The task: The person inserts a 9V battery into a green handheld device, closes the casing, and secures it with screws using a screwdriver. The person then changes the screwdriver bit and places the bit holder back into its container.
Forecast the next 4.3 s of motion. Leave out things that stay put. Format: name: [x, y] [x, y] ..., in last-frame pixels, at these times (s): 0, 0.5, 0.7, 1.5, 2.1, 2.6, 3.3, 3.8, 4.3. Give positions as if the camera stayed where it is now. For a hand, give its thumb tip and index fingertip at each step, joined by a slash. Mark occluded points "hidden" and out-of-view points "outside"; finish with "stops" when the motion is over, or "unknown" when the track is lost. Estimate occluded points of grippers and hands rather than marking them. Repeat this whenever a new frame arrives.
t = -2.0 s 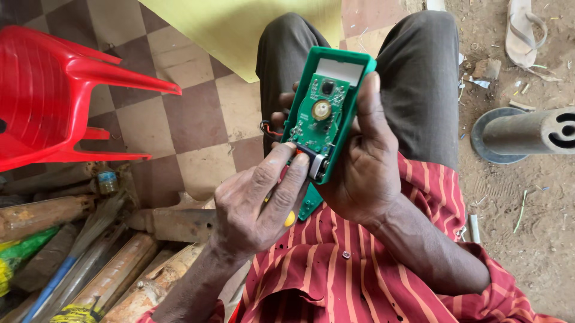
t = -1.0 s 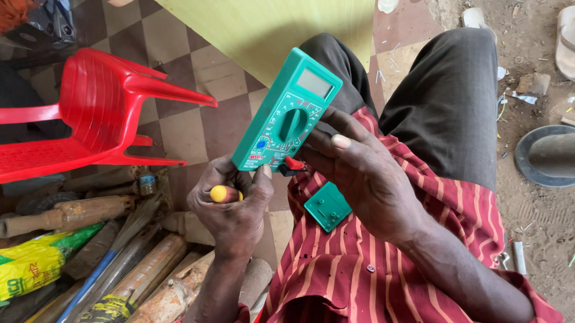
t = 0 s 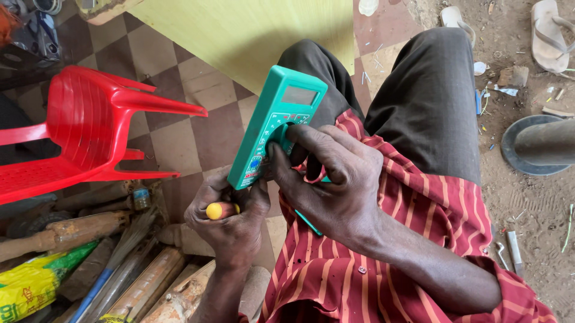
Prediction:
green multimeter: [279, 126] [291, 114] [301, 96] [384, 108] [427, 76] [406, 100] [398, 96] [397, 91] [368, 117]
green back cover: [313, 215] [313, 215] [313, 215] [313, 215] [313, 215] [337, 197] [357, 187] [354, 185] [353, 97]
red and yellow screwdriver: [221, 210] [227, 206] [241, 201] [360, 223] [274, 206] [300, 219] [317, 205] [323, 203] [255, 183]
black 9V battery: hidden hidden hidden [363, 158] [404, 136] [389, 154] [383, 148] [381, 144] [355, 163]
left hand: [267, 174]/[251, 162] [269, 177]/[253, 166] [284, 158]/[257, 139] [354, 174]/[361, 150] [307, 194]/[302, 190] [328, 212]/[316, 203] [369, 234]/[339, 176] [359, 218]/[327, 164] [329, 195]/[254, 121]
right hand: [279, 139]/[289, 121] [293, 136]/[302, 111] [328, 110]/[330, 85] [464, 64]/[365, 57] [513, 37]/[405, 42] [482, 50]/[379, 59] [471, 51]/[375, 55] [473, 41]/[374, 42] [429, 74]/[347, 79]

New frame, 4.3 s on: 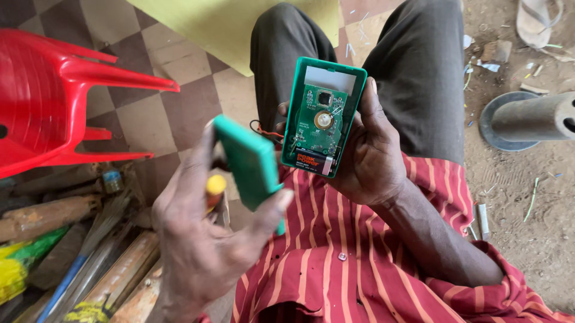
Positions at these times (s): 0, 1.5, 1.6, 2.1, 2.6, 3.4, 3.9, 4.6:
green multimeter: [323, 118] [302, 110] [307, 108] [297, 108] [301, 101] [289, 120] [295, 115] [319, 91]
green back cover: [252, 170] [296, 100] [295, 98] [220, 77] [198, 86] [285, 110] [282, 108] [297, 73]
red and yellow screwdriver: [214, 190] [280, 159] [278, 161] [183, 157] [171, 154] [181, 90] [175, 102] [266, 153]
black 9V battery: [312, 161] hidden hidden [291, 153] [299, 149] hidden hidden hidden
left hand: [283, 198]/[211, 130] [322, 156]/[278, 106] [318, 154]/[278, 109] [239, 142]/[211, 105] [217, 158]/[202, 93] [277, 125]/[312, 113] [273, 127]/[319, 120] [313, 134]/[275, 92]
right hand: [377, 80]/[303, 81] [351, 77]/[283, 76] [351, 75]/[284, 73] [344, 65]/[277, 68] [345, 60]/[280, 66] [334, 81]/[286, 97] [339, 76]/[286, 86] [360, 60]/[291, 58]

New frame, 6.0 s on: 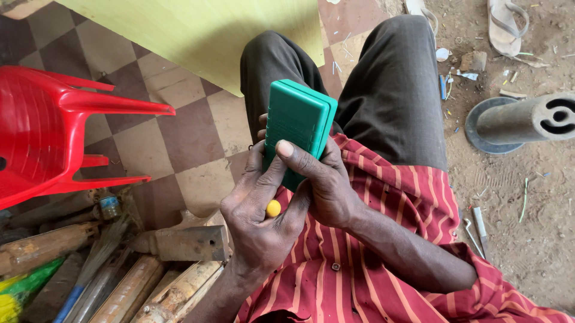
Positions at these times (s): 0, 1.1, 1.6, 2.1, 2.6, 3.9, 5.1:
green multimeter: [303, 133] [308, 151] [340, 165] [337, 167] [308, 157] [321, 148] [328, 143]
green back cover: [296, 133] [309, 157] [334, 164] [332, 165] [308, 157] [321, 148] [328, 143]
red and yellow screwdriver: [272, 209] [251, 194] [311, 223] [317, 219] [251, 188] [295, 221] [273, 227]
left hand: [306, 186]/[285, 141] [290, 198]/[286, 177] [333, 206]/[299, 171] [336, 200]/[309, 171] [292, 176]/[275, 149] [315, 205]/[307, 150] [314, 208]/[274, 150]
right hand: [288, 148]/[278, 118] [320, 158]/[285, 108] [386, 87]/[346, 130] [378, 85]/[346, 136] [368, 78]/[291, 102] [333, 92]/[318, 91] [339, 115]/[311, 75]

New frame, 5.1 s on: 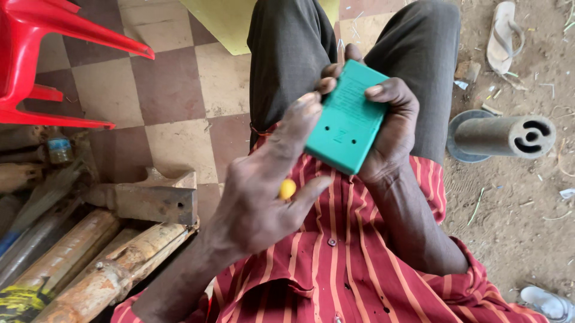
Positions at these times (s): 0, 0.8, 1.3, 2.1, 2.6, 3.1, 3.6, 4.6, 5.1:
green multimeter: [349, 117] [340, 108] [347, 117] [346, 120] [345, 119] [334, 121] [326, 121] [367, 151] [334, 119]
green back cover: [349, 117] [340, 108] [347, 117] [346, 113] [346, 111] [335, 117] [324, 119] [365, 141] [334, 121]
red and yellow screwdriver: [287, 189] [300, 193] [312, 194] [306, 172] [324, 176] [238, 154] [234, 159] [305, 204] [264, 190]
left hand: [327, 177]/[305, 110] [344, 171]/[318, 135] [322, 173]/[333, 132] [333, 151]/[325, 116] [352, 154]/[345, 112] [353, 146]/[346, 108] [339, 135]/[350, 100] [336, 178]/[338, 143] [309, 163]/[328, 143]
right hand: [369, 90]/[348, 43] [407, 56]/[358, 45] [375, 82]/[368, 56] [357, 77]/[323, 73] [344, 71]/[306, 87] [337, 75]/[309, 91] [344, 73]/[315, 97] [524, 86]/[414, 102] [369, 90]/[347, 81]

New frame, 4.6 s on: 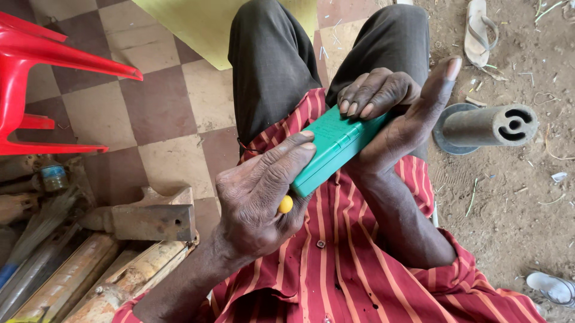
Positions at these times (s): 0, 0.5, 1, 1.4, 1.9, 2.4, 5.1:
green multimeter: [337, 151] [307, 124] [288, 150] [286, 155] [289, 113] [347, 106] [348, 109]
green back cover: [334, 142] [307, 126] [290, 157] [288, 163] [289, 113] [347, 106] [348, 109]
red and yellow screwdriver: [285, 205] [248, 195] [217, 188] [226, 195] [249, 170] [285, 150] outside
left hand: [313, 178]/[307, 146] [289, 167]/[302, 147] [270, 182]/[264, 161] [275, 182]/[261, 157] [273, 152]/[285, 153] [321, 150]/[322, 150] outside
right hand: [465, 81]/[376, 103] [337, 96]/[319, 88] [317, 170]/[316, 130] [336, 155]/[330, 126] [330, 117]/[315, 86] [358, 83]/[342, 83] outside

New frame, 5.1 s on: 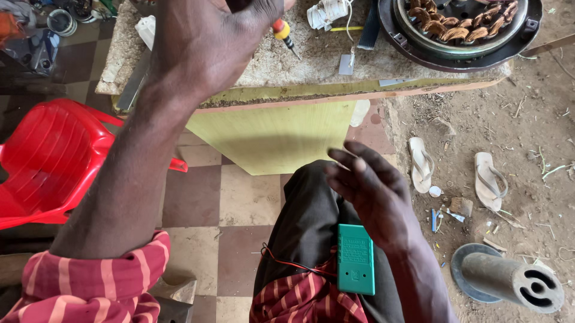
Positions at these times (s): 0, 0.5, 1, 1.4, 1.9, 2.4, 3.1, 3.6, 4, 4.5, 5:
red and yellow screwdriver: [281, 30] [285, 66] [301, 156] [301, 263] [340, 311] [343, 313] outside outside [356, 320] [356, 281] [358, 279]
small screw: hidden hidden hidden hidden outside outside outside outside outside [375, 289] [375, 288]
left hand: outside/[282, 7] [287, 47]/[264, 50] [294, 169]/[274, 158] [312, 263]/[305, 249] [350, 321]/[343, 292] [355, 322]/[346, 291] outside/[357, 286] outside/[361, 300] outside/[357, 292] [365, 290]/[360, 266] [366, 288]/[362, 265]
right hand: [360, 166]/[346, 148] [324, 127]/[321, 92] [380, 184]/[374, 170] [413, 295]/[402, 281] outside outside/[398, 322] outside/[394, 315] outside/[393, 312] outside/[392, 310] [371, 312]/[390, 292] [370, 312]/[390, 292]

